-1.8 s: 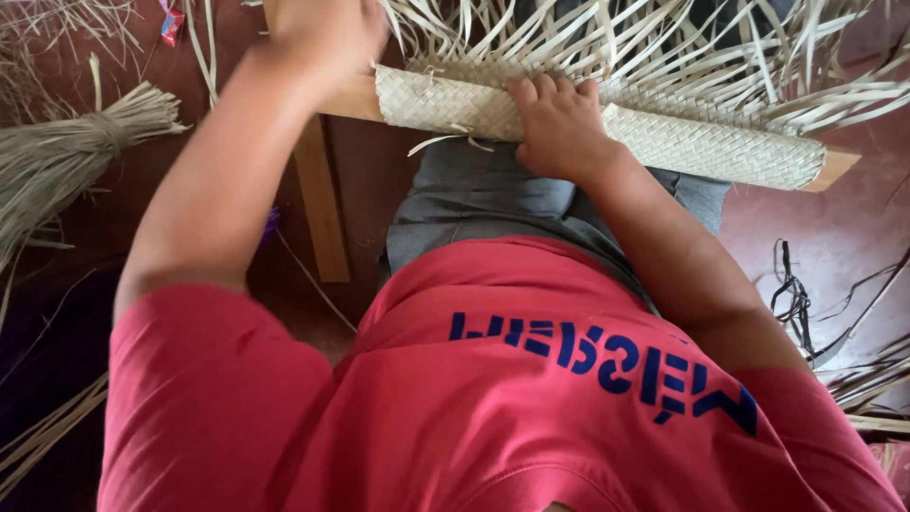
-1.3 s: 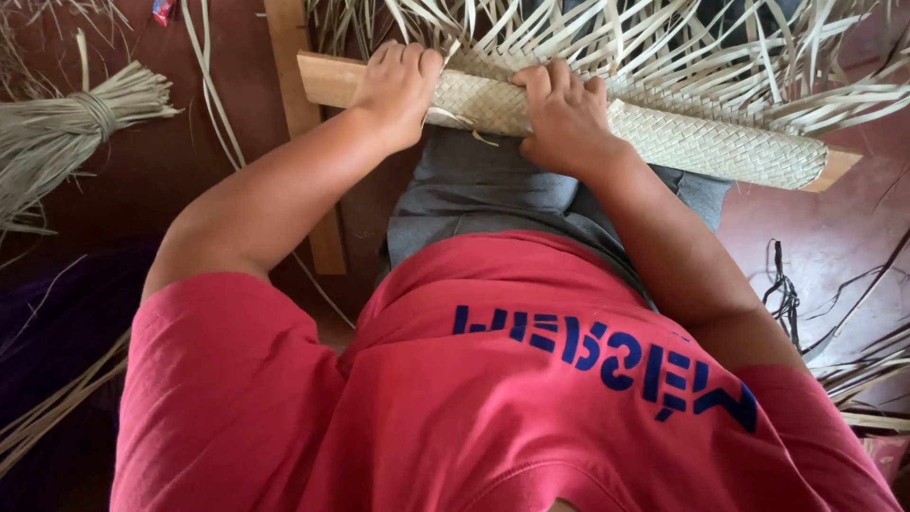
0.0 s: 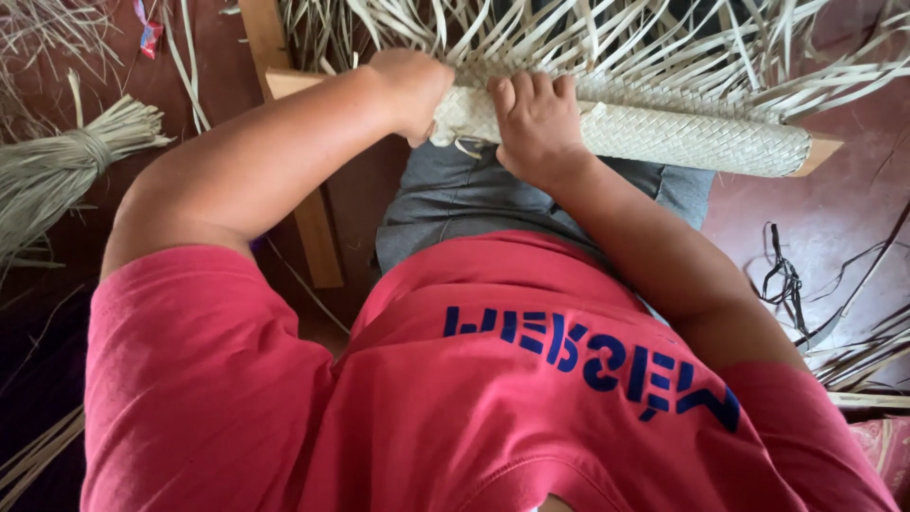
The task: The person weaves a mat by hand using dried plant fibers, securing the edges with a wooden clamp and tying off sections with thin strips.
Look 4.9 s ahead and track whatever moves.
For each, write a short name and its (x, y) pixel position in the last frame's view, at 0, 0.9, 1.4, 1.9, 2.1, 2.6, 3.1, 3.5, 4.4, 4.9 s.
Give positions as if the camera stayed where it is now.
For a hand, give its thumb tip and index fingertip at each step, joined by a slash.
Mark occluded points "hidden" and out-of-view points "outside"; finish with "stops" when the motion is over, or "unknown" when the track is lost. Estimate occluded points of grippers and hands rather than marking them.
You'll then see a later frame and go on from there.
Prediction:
woven fiber mat: (597, 121) (601, 111) (602, 103) (609, 104) (602, 86) (592, 95) (582, 109) (586, 110) (583, 124) (594, 127)
wooden slat: (293, 84) (314, 55) (319, 24) (301, 15) (300, 27) (294, 54) (297, 64) (323, 65) (336, 83) (337, 86)
notched wooden slat: (310, 216) (310, 216) (310, 216) (310, 216) (310, 216) (310, 216) (310, 216) (310, 216) (310, 216) (271, 116)
left hand: (417, 144)/(429, 103) (447, 112)/(464, 59) (449, 83)/(480, 11) (437, 61)/(439, 40) (432, 68)/(431, 43) (423, 64)/(461, 57) (418, 67)/(457, 53) (415, 57)/(443, 49) (358, 146)/(343, 124) (304, 158)/(265, 137)
right hand: (520, 135)/(503, 86) (504, 118)/(505, 63) (503, 107)/(512, 51) (485, 123)/(499, 34) (474, 73)/(464, 28) (462, 75)/(486, 83) (439, 67)/(447, 52) (451, 68)/(459, 40) (466, 104)/(451, 74) (489, 109)/(467, 97)

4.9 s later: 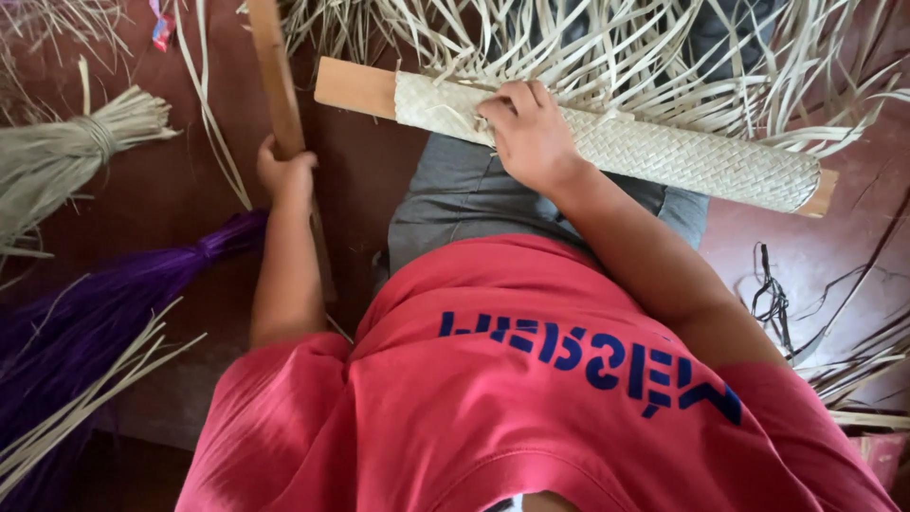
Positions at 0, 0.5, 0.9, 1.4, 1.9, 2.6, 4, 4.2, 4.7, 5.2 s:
woven fiber mat: (604, 142) (623, 146) (617, 137) (632, 142) (602, 139) (615, 140) (615, 153) (624, 154) (635, 145) (645, 128)
wooden slat: (355, 88) (358, 80) (366, 74) (390, 77) (387, 78) (388, 69) (382, 48) (385, 50) (395, 57) (384, 56)
notched wooden slat: (284, 114) (654, 100) (683, 207) (624, 237) (615, 224) (614, 204) stops
left hand: (311, 158)/(273, 135) (432, 188)/(450, 125) (469, 198)/(518, 161) (475, 197)/(525, 183) (528, 196)/(529, 155) (552, 160)/(579, 97) (607, 140)/(617, 116) (589, 140)/(623, 116) (583, 141)/(634, 106) (593, 123)/(647, 83)
right hand: (503, 119)/(482, 106) (500, 131)/(497, 115) (497, 154)/(500, 107) (655, 191)/(677, 147) (707, 196)/(710, 140) (700, 172)/(700, 145) (685, 224)/(700, 178) (684, 224)/(695, 158) (710, 197)/(716, 153) (746, 163)/(736, 122)

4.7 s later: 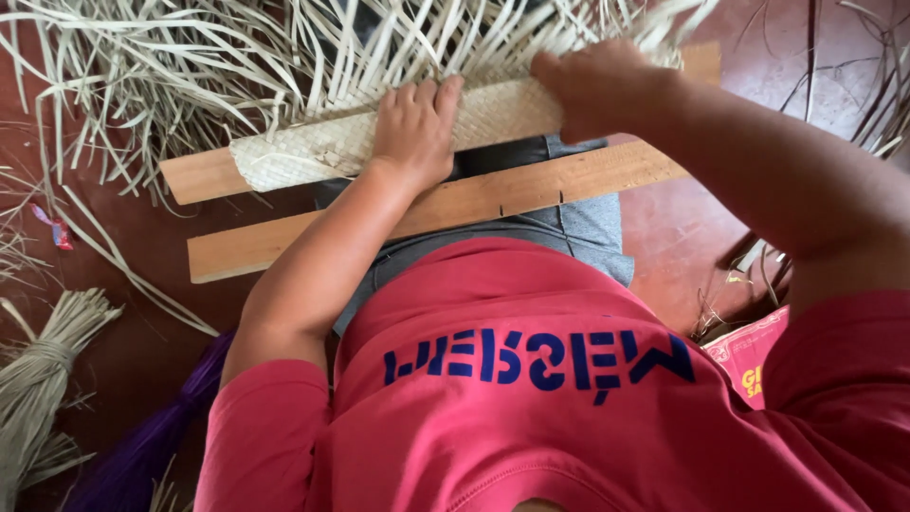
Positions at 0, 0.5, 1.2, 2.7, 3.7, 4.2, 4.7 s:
woven fiber mat: (476, 114) (474, 93) (492, 167) (494, 157) (498, 171) (481, 147) (442, 141)
wooden slat: (200, 175) (189, 181) (207, 224) (229, 245) (234, 257) (225, 243) (188, 209)
notched wooden slat: (469, 201) (469, 201) (469, 201) (469, 201) (231, 235) hidden hidden
left hand: (430, 135)/(453, 79) (426, 116)/(450, 54) (453, 182)/(478, 126) (507, 193)/(539, 148) (515, 214)/(539, 168) (480, 181)/(515, 144) (552, 161)/(575, 100)
right hand: (570, 123)/(553, 78) (586, 72)/(553, 39) (593, 148)/(556, 116) (590, 157)/(563, 138) (628, 156)/(625, 156) (618, 115)/(625, 126) (584, 118)/(584, 124)

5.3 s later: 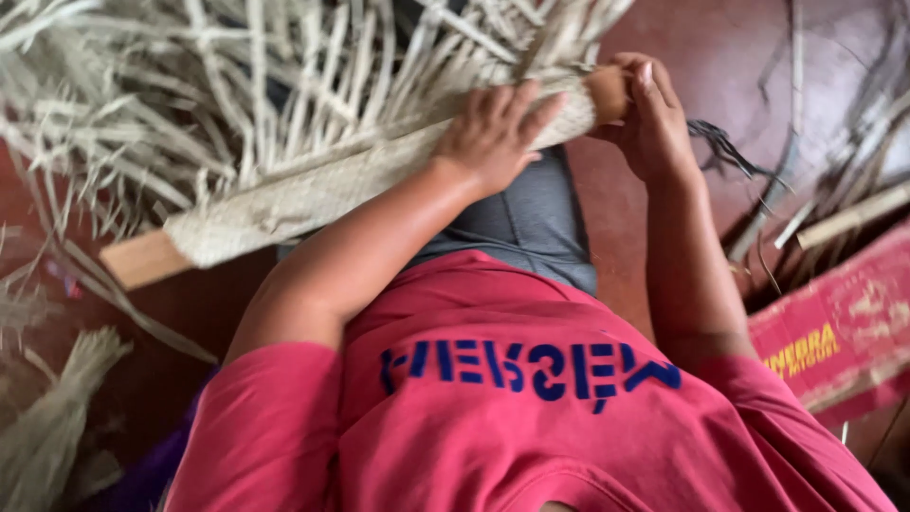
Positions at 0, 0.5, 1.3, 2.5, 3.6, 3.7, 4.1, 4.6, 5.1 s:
wooden slat: (142, 257) (158, 254) (151, 268) (143, 257) (173, 261) (173, 264) (164, 264) stops
black tying strip: (719, 145) (719, 145) (719, 145) (719, 145) (684, 126) (687, 122) (576, 113) (602, 127) (581, 97)
left hand: (536, 157)/(559, 92) (551, 142)/(568, 72) (547, 142)/(571, 81) (531, 151)/(560, 88) (579, 121)/(581, 84) (584, 126)/(581, 83) (582, 123)/(569, 103) (551, 120)/(553, 110) (579, 124)/(568, 108)
right hand: (634, 68)/(613, 66) (605, 60)/(619, 52) (615, 64)/(613, 63) (586, 66)/(600, 69) (730, 130)/(725, 130) (716, 110)/(708, 115) (610, 104)/(599, 121) (684, 142)/(672, 157) (600, 72)/(594, 77)

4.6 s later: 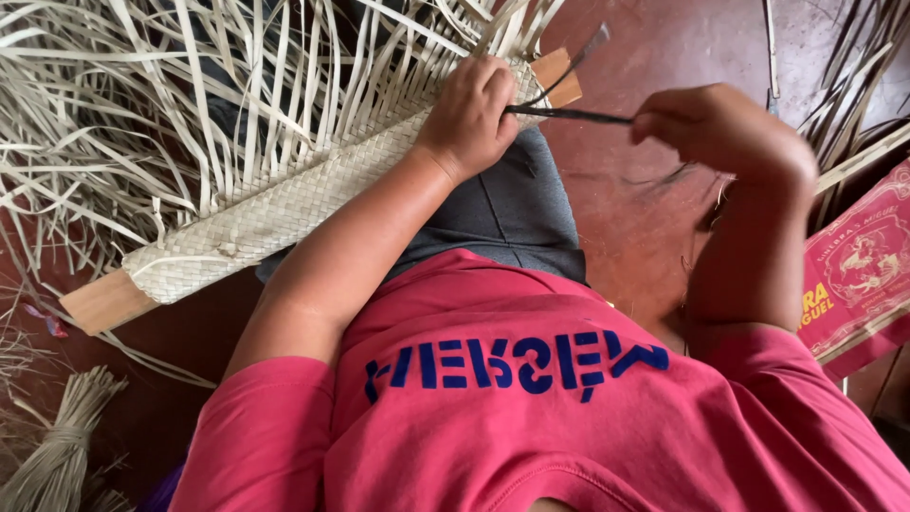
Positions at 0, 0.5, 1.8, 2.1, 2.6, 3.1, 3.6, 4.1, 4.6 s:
wooden slat: (104, 302) (103, 303) (87, 294) (88, 285) (88, 283) (87, 286) (67, 288) (60, 296) (74, 292)
black tying strip: (557, 112) (535, 83) (542, 89) (547, 92) (555, 89) (552, 83) (548, 81) (551, 81) (553, 91)
left hand: (504, 110)/(505, 100) (532, 112)/(519, 97) (527, 120)/(516, 116) (528, 125)/(521, 117) (543, 133)/(539, 123) (547, 156)/(540, 144) (528, 116)/(555, 81) (548, 124)/(558, 83) (542, 115)/(562, 107)
right hand: (640, 120)/(631, 136) (552, 55)/(546, 60) (541, 86)/(541, 92) (550, 120)/(541, 113) (563, 119)/(565, 134) (541, 114)/(553, 144) (540, 120)/(550, 145) (549, 124)/(560, 147) (553, 128)/(550, 144)

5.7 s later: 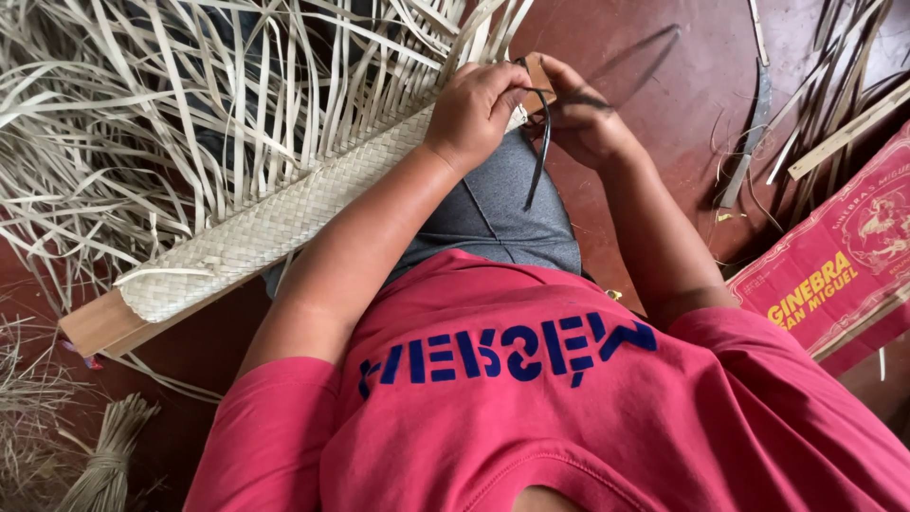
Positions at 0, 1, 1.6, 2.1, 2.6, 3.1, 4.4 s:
black tying strip: (543, 114) (537, 62) (501, 56) (504, 73) (508, 84) (516, 87) (498, 98)
left hand: (526, 87)/(524, 88) (506, 66)/(505, 63) (498, 66)/(497, 62) (495, 70)/(504, 67) (484, 63)/(504, 57) (480, 60)/(500, 62) (507, 90)/(508, 84)
right hand: (545, 125)/(528, 59) (691, 140)/(677, 92) (513, 74)/(512, 59) (541, 81)/(551, 82) (555, 128)/(546, 127) (577, 130)/(579, 139) (534, 101)/(532, 115)

